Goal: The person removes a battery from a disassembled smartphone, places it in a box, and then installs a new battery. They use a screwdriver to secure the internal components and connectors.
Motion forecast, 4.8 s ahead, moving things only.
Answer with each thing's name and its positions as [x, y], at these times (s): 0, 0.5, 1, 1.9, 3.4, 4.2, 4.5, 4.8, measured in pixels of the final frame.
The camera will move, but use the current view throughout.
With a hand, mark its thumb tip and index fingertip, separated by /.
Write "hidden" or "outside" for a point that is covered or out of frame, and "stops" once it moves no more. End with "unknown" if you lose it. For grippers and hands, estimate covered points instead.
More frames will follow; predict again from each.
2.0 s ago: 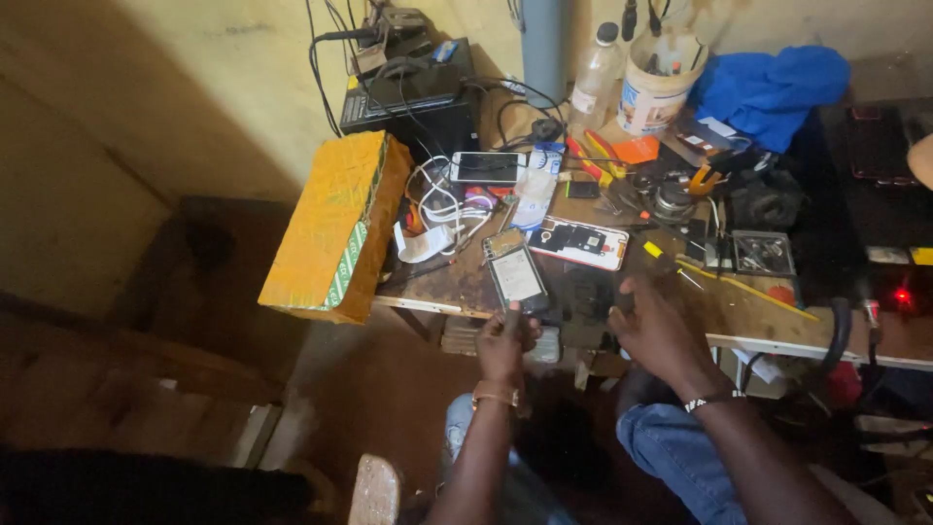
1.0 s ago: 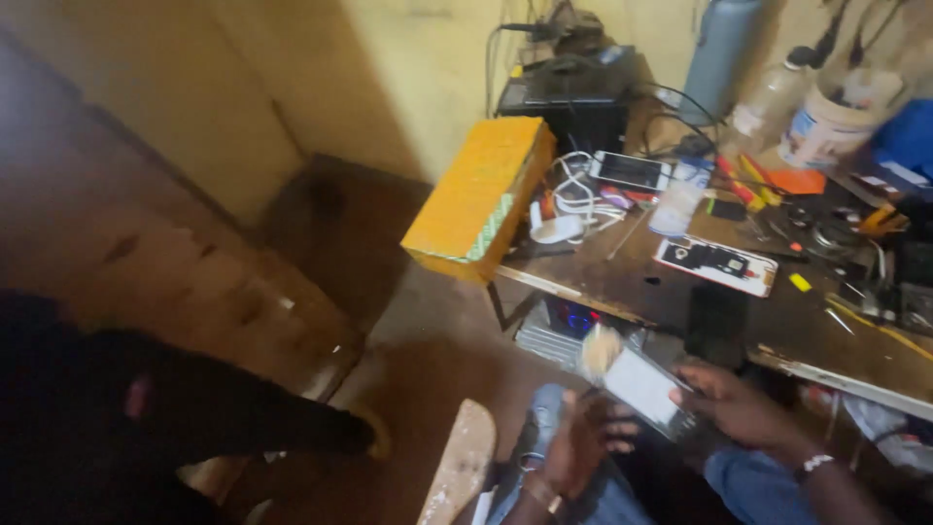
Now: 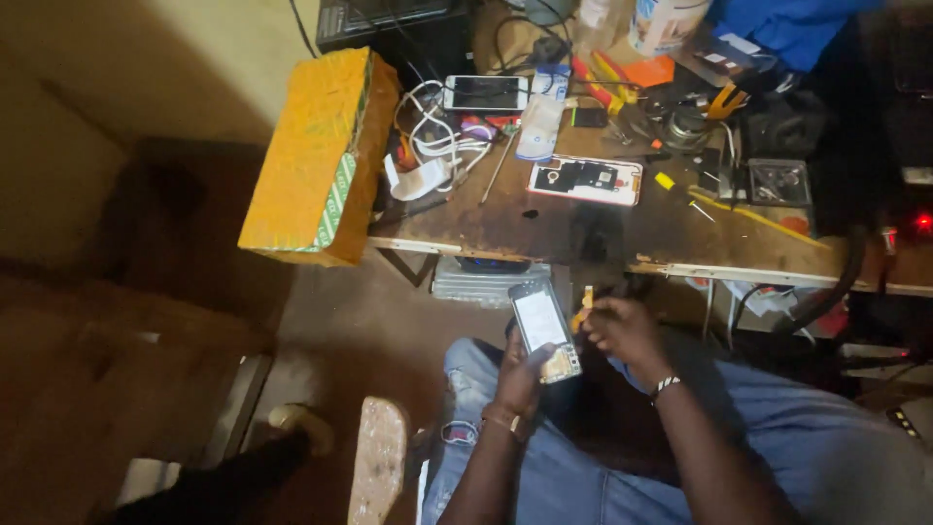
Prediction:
opened smartphone body with white battery: [544, 331] [554, 321] [558, 325] [569, 339] stops
left hand: [560, 343]/[539, 315] [557, 342]/[538, 305] [538, 340]/[533, 312] [536, 339]/[562, 299] [546, 361]/[555, 314] [552, 359]/[543, 319] [549, 355]/[543, 317] [551, 363]/[543, 314]
right hand: [586, 319]/[587, 309] [578, 324]/[583, 319] [576, 326]/[581, 325] [569, 335]/[573, 337] [559, 341]/[601, 312] [554, 339]/[592, 308] [553, 338]/[592, 307] [556, 335]/[592, 299]

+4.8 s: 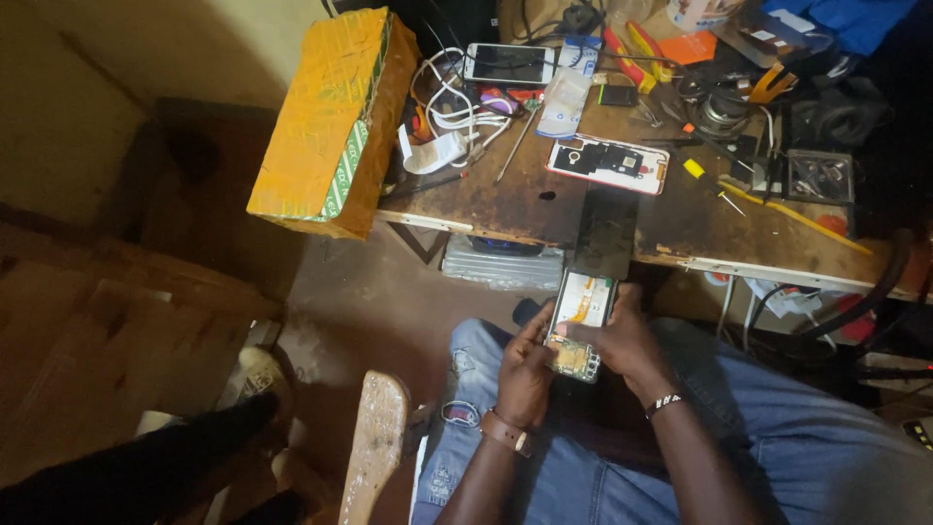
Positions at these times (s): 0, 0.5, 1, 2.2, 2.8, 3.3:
left hand: [558, 352]/[553, 302] [562, 338]/[550, 296] [559, 347]/[547, 298] [560, 333]/[547, 294] [566, 340]/[549, 296] [558, 335]/[543, 296]

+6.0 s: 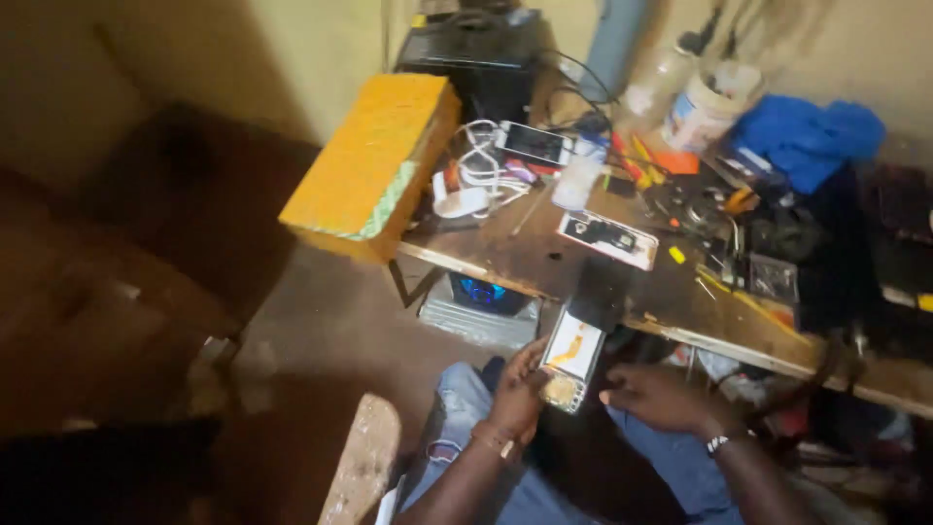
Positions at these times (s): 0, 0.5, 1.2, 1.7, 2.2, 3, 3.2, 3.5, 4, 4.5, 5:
left hand: [555, 371]/[556, 336] [558, 361]/[562, 334] [575, 342]/[587, 337] [579, 371]/[580, 354] stops
right hand: [603, 390]/[612, 391] [596, 361]/[587, 363] [598, 360]/[597, 354] [603, 348]/[594, 355] [604, 357]/[590, 358] [595, 366]/[590, 372] stops

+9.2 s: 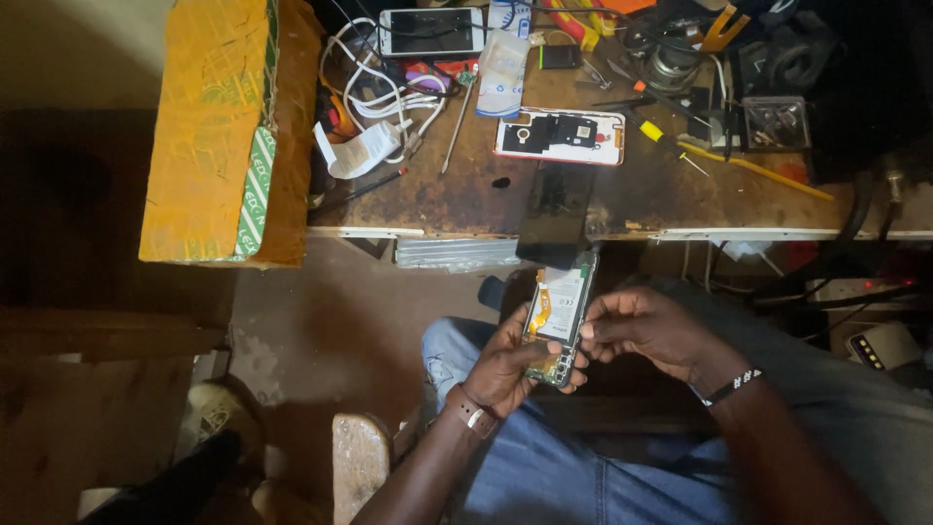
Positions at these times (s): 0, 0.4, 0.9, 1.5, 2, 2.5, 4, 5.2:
right hand: [586, 333]/[582, 333] [585, 332]/[580, 333] [586, 332]/[582, 333] [584, 332]/[580, 334] [583, 332]/[581, 335] [579, 330]/[581, 336] [577, 329]/[582, 338] [592, 348]/[584, 307]

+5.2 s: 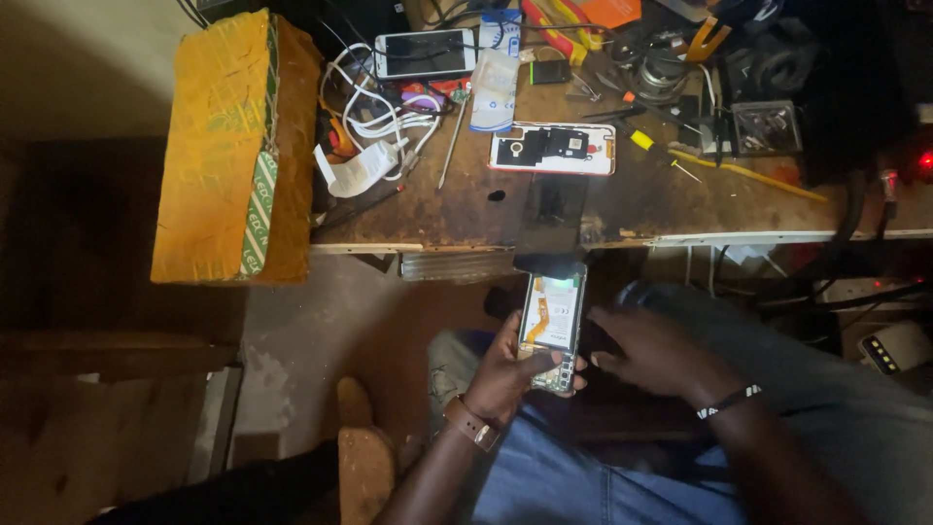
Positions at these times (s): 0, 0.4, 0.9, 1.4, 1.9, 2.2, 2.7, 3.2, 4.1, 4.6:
opened smartphone body with white battery: [553, 327] [552, 327] [551, 326] [546, 319] [555, 338] [545, 329] [549, 327] [549, 325] [503, 366] [444, 257]
left hand: [565, 358]/[551, 321] [569, 360]/[553, 318] [568, 361]/[550, 300] [567, 365]/[546, 297] [563, 374]/[549, 307] [558, 373]/[553, 314] [554, 371]/[551, 314] [550, 371]/[549, 328] [524, 401]/[499, 352] [480, 283]/[419, 243]
right hand: [591, 356]/[583, 316] [593, 358]/[579, 312] [571, 343]/[564, 327] [534, 351]/[526, 346] [520, 362]/[519, 357] [546, 348]/[524, 328] [540, 352]/[512, 323] [540, 351]/[521, 333] [580, 264]/[598, 250] [582, 251]/[597, 230]

